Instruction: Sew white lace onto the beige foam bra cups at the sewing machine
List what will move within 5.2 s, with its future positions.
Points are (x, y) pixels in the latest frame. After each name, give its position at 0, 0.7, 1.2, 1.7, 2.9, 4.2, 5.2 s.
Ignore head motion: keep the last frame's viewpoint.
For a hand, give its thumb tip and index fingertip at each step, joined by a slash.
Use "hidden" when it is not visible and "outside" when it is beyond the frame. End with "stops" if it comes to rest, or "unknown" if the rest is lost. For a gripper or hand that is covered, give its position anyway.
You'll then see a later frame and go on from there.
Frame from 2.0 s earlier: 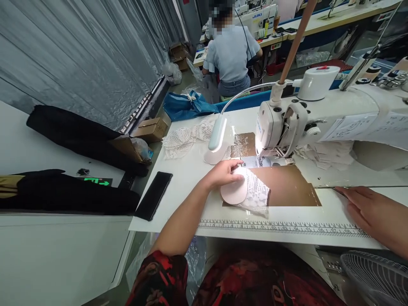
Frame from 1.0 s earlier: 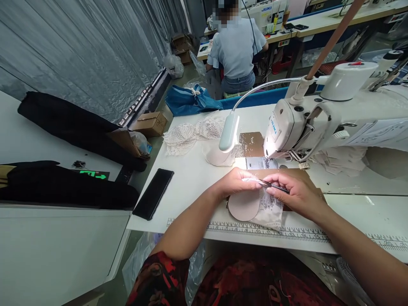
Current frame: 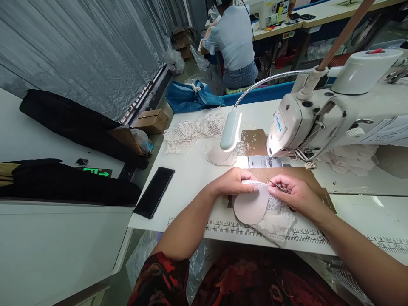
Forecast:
beige foam bra cup with white lace: (260, 209) (259, 209) (259, 206) (270, 208) (260, 208) (261, 204) (270, 212)
black thread snips: (278, 185) (277, 187) (280, 186) (280, 181) (279, 187) (287, 193) (289, 191)
left hand: (261, 191)/(259, 189) (263, 189)/(264, 189) (263, 183)/(261, 186) (269, 184)/(261, 192) (262, 186)/(261, 186) (252, 186)/(254, 195) (254, 197)/(253, 194)
right hand: (268, 187)/(269, 188) (273, 189)/(268, 187) (277, 187)/(270, 185) (273, 182)/(270, 183) (267, 188)/(272, 192) (277, 190)/(278, 194) (275, 191)/(273, 191)

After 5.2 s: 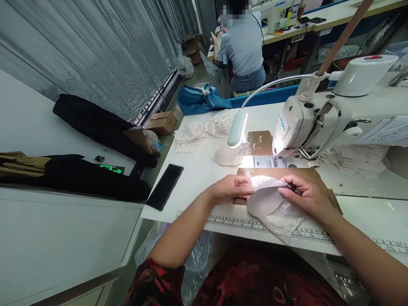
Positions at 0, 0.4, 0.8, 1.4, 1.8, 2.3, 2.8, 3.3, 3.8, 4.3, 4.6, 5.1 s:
beige foam bra cup with white lace: (272, 205) (264, 211) (267, 217) (268, 219) (257, 218) (298, 221) stops
beige foam bra cup with white lace: (228, 156) (228, 156) (228, 156) (228, 156) (237, 163) (233, 180) (241, 188) (246, 192) (245, 197) (245, 195) (247, 198) (249, 198)
black thread snips: (292, 188) (288, 182) (279, 187) (282, 179) (266, 194) (302, 200) (267, 176) (270, 174) (273, 175) (271, 173) (270, 178) (272, 169)
left hand: (257, 192)/(257, 190) (266, 186)/(261, 188) (273, 190)/(271, 192) (273, 191)/(263, 196) (240, 158)/(240, 152) (240, 164)/(233, 165) (248, 163)/(245, 169) (246, 170)/(251, 168) (259, 183)/(256, 177) (260, 179)/(261, 181) (262, 182)/(261, 184) (264, 182)/(262, 184)
right hand: (278, 188)/(277, 189) (281, 184)/(276, 179) (271, 191)/(267, 186) (277, 181)/(272, 180) (270, 204)/(257, 201) (298, 202)/(296, 205) (255, 179)/(250, 180) (259, 177)/(258, 184) (260, 180)/(259, 173) (269, 174)/(262, 174) (263, 180)/(260, 179) (264, 175)/(263, 172)

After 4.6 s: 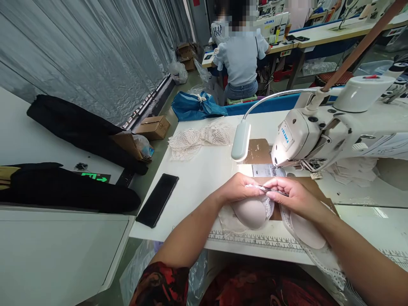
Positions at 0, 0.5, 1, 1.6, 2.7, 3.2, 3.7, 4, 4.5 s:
beige foam bra cup with white lace: (251, 212) (253, 211) (252, 211) (256, 213) (256, 216) (259, 220) (250, 210) (254, 212) (252, 210)
black thread snips: (273, 190) (274, 180) (272, 184) (276, 184) (270, 189) (270, 190) (270, 187) (272, 187) (278, 178)
left hand: (265, 194)/(264, 195) (268, 194)/(265, 196) (247, 194)/(250, 181) (265, 194)/(261, 193) (268, 195)/(264, 196) (263, 196)/(256, 199) (255, 195)/(254, 181) (261, 194)/(253, 193) (263, 193)/(262, 193)
right hand: (267, 193)/(262, 190) (268, 187)/(264, 183) (267, 186)/(267, 197) (268, 185)/(262, 180) (264, 190)/(261, 192) (261, 192)/(259, 193) (262, 191)/(264, 195) (260, 189)/(261, 192) (277, 180)/(271, 180)

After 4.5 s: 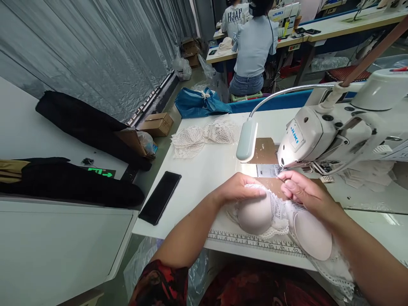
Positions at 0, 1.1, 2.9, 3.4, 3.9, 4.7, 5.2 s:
beige foam bra cup with white lace: (256, 212) (256, 221) (250, 227) (256, 226) (261, 226) (260, 218) (253, 220)
black thread snips: (284, 179) (272, 194) hidden hidden (278, 194) stops
left hand: (268, 195)/(267, 195) (273, 203)/(258, 203) (244, 190)/(227, 192) (240, 170)/(238, 167) (265, 205)/(260, 200) (250, 198)/(247, 197) (235, 193)/(232, 194)
right hand: (284, 182)/(277, 182) (268, 196)/(265, 195) unknown

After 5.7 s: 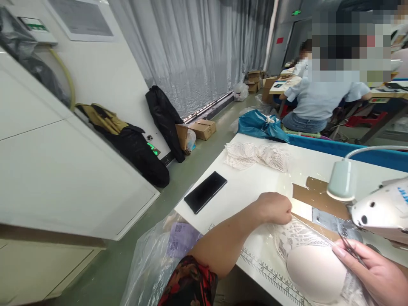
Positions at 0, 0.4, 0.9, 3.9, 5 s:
black thread snips: (351, 250) (360, 250) (363, 248) hidden hidden
left hand: (284, 218)/(281, 220) (289, 211)/(289, 218) (333, 253)/(329, 239) (258, 171)/(259, 159) unknown
right hand: (331, 244)/(329, 250) (337, 240)/(338, 251) (340, 243)/(331, 240) (287, 185)/(287, 176) outside

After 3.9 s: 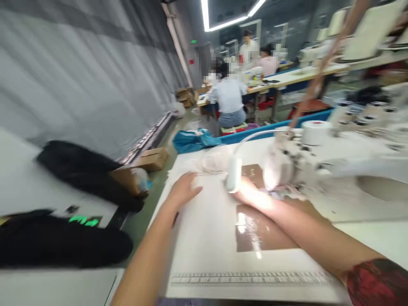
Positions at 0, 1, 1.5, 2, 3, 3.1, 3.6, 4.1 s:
black thread snips: hidden outside outside outside (366, 234) (382, 247) (373, 246) (373, 246)
stack of pale lace bra pieces: hidden hidden (347, 201) (377, 217) (357, 197) stops
beige foam bra cup with lace wing: hidden hidden hidden hidden outside outside (305, 280) (275, 292)
right hand: (225, 189)/(223, 181) outside outside unknown

